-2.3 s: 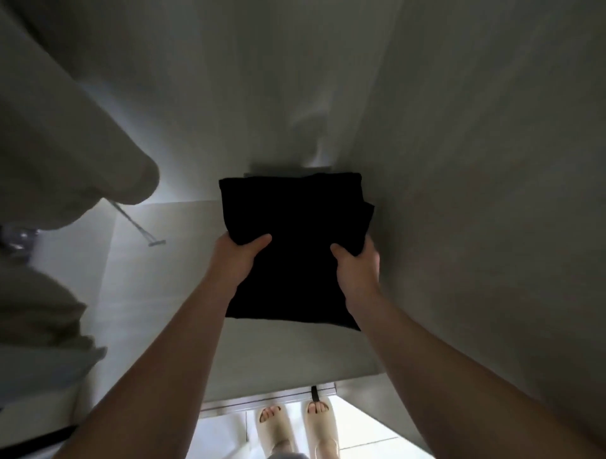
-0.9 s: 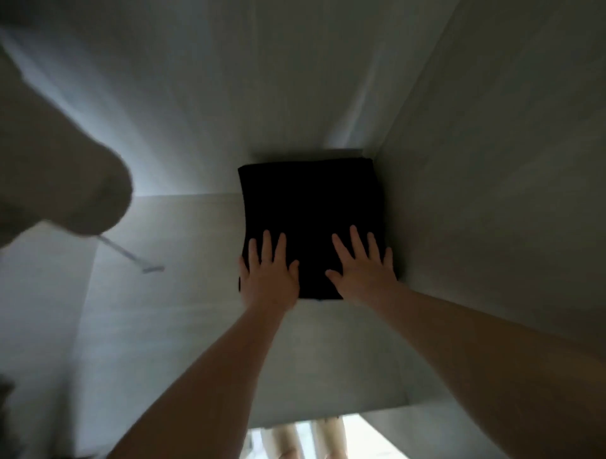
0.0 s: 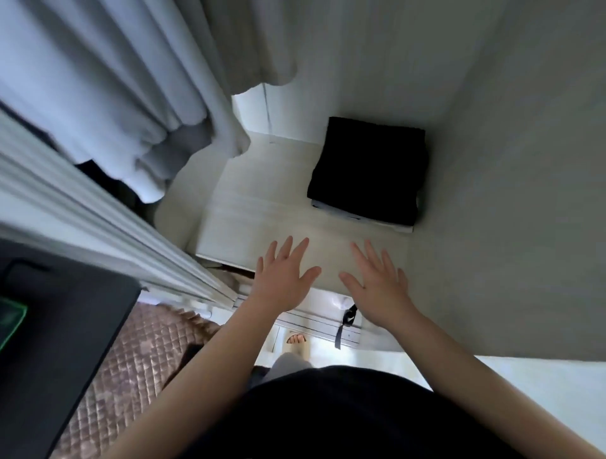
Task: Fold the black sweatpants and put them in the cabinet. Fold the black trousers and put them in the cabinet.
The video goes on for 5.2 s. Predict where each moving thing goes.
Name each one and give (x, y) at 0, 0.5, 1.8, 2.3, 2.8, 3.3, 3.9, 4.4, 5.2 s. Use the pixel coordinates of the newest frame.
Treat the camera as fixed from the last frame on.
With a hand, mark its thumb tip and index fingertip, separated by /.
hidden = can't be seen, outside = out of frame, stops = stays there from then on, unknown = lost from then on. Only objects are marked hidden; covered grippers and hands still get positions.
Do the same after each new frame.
black trousers with back pockets: (189, 358) (189, 358) outside hidden hidden hidden hidden hidden hidden
left hand: (317, 265)/(305, 235) (258, 404)/(242, 372) unknown
right hand: (342, 270)/(352, 241) (300, 379)/(295, 331) outside unknown

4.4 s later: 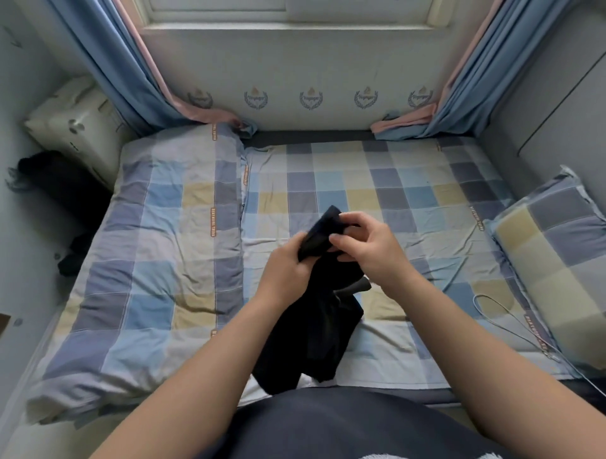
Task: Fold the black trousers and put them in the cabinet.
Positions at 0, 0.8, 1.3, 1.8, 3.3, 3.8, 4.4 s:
black trousers with back pockets: (312, 308) (272, 266) (316, 314) (291, 291) (304, 283) (313, 296) (311, 307)
left hand: (315, 252)/(319, 242) (240, 224)/(234, 217) (322, 292)/(310, 278) (269, 235)/(275, 239) (267, 243)/(275, 256) (247, 274)/(243, 277) (197, 324)/(203, 313)
right hand: (330, 238)/(331, 225) (324, 280)/(323, 290) (315, 232)/(311, 245) (306, 321)/(321, 293) (343, 263)/(339, 263) (398, 260)/(386, 261) (418, 282)/(412, 262)

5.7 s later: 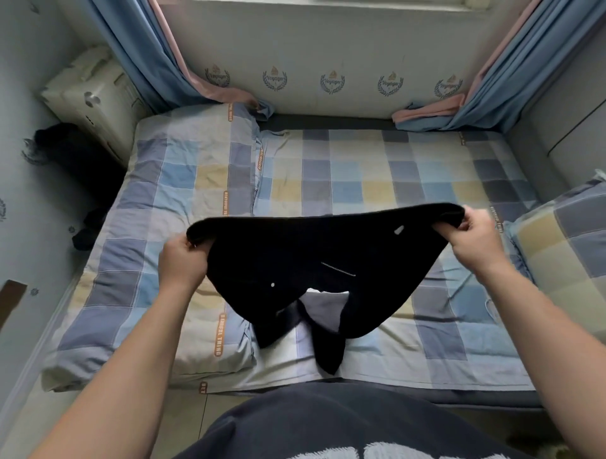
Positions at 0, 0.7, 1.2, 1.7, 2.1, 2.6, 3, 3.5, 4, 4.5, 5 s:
black trousers with back pockets: (322, 265) (306, 86) outside outside outside outside outside outside (192, 57) (222, 155) (247, 232)
left hand: (211, 237)/(205, 253) outside outside unknown
right hand: (433, 224)/(435, 222) outside unknown

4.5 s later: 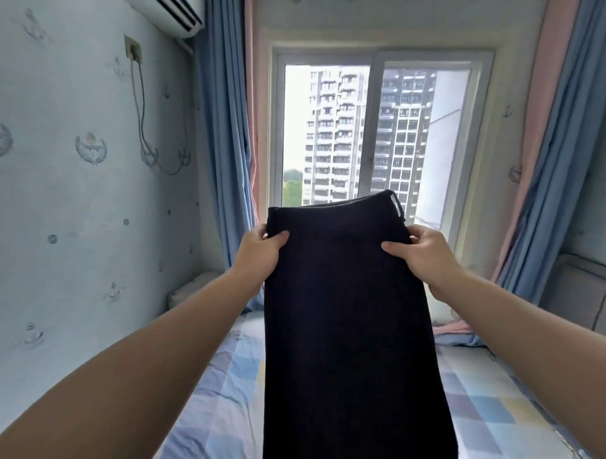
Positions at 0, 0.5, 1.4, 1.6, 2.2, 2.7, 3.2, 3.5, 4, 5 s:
black trousers with back pockets: (350, 341) (311, 431) outside outside outside outside outside outside outside outside
left hand: (286, 231)/(287, 224) (269, 331)/(270, 329) (284, 425)/(278, 415) (288, 451)/(282, 437) outside outside outside outside outside outside
right hand: (381, 246)/(385, 237) (319, 333)/(321, 331) (308, 425)/(314, 409) (316, 441)/(320, 423) outside outside outside outside outside outside

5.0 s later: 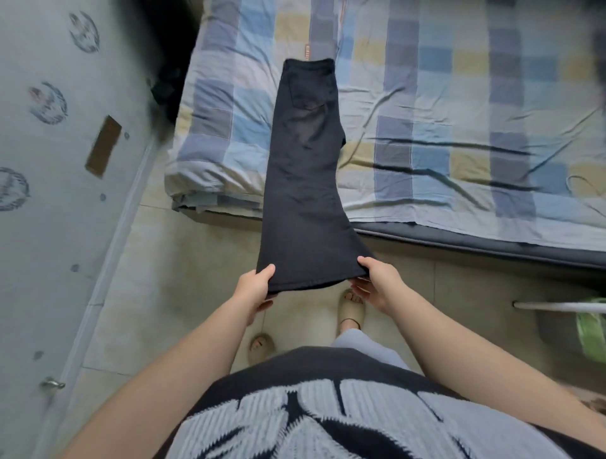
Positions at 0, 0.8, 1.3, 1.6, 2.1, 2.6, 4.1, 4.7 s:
black trousers with back pockets: (305, 185) (285, 194) (304, 131) (306, 118) (309, 134) (307, 144) (304, 152) (308, 123)
left hand: (273, 265)/(273, 273) (222, 260)/(226, 265) (260, 120)/(264, 122) (271, 66)/(277, 68) (289, 66)/(295, 72) (298, 145)/(292, 131) (275, 190)/(273, 196) (284, 111)/(287, 111)
right hand: (355, 261)/(355, 263) (314, 265)/(311, 268) (349, 120)/(344, 126) (352, 69)/(347, 78) (347, 74)/(343, 79) (330, 135)/(334, 136) (327, 193)/(328, 203) (342, 117)/(337, 118)

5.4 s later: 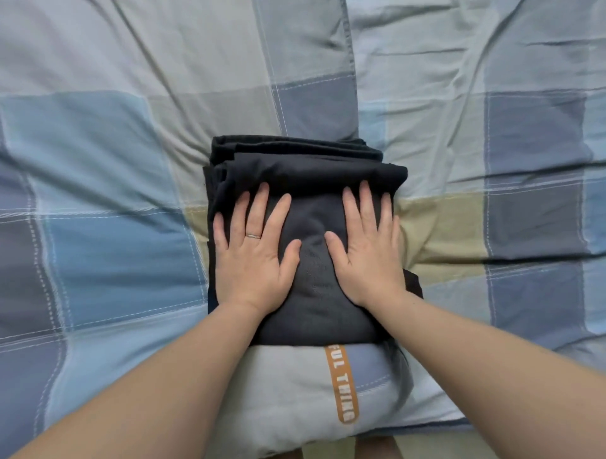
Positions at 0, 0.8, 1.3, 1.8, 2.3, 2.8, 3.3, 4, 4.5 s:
black trousers with back pockets: (308, 246) (311, 253) outside hidden hidden hidden hidden hidden hidden
left hand: (293, 240)/(280, 197) (267, 208)/(242, 214) outside unknown
right hand: (330, 233)/(349, 190) (365, 259)/(363, 251) outside unknown

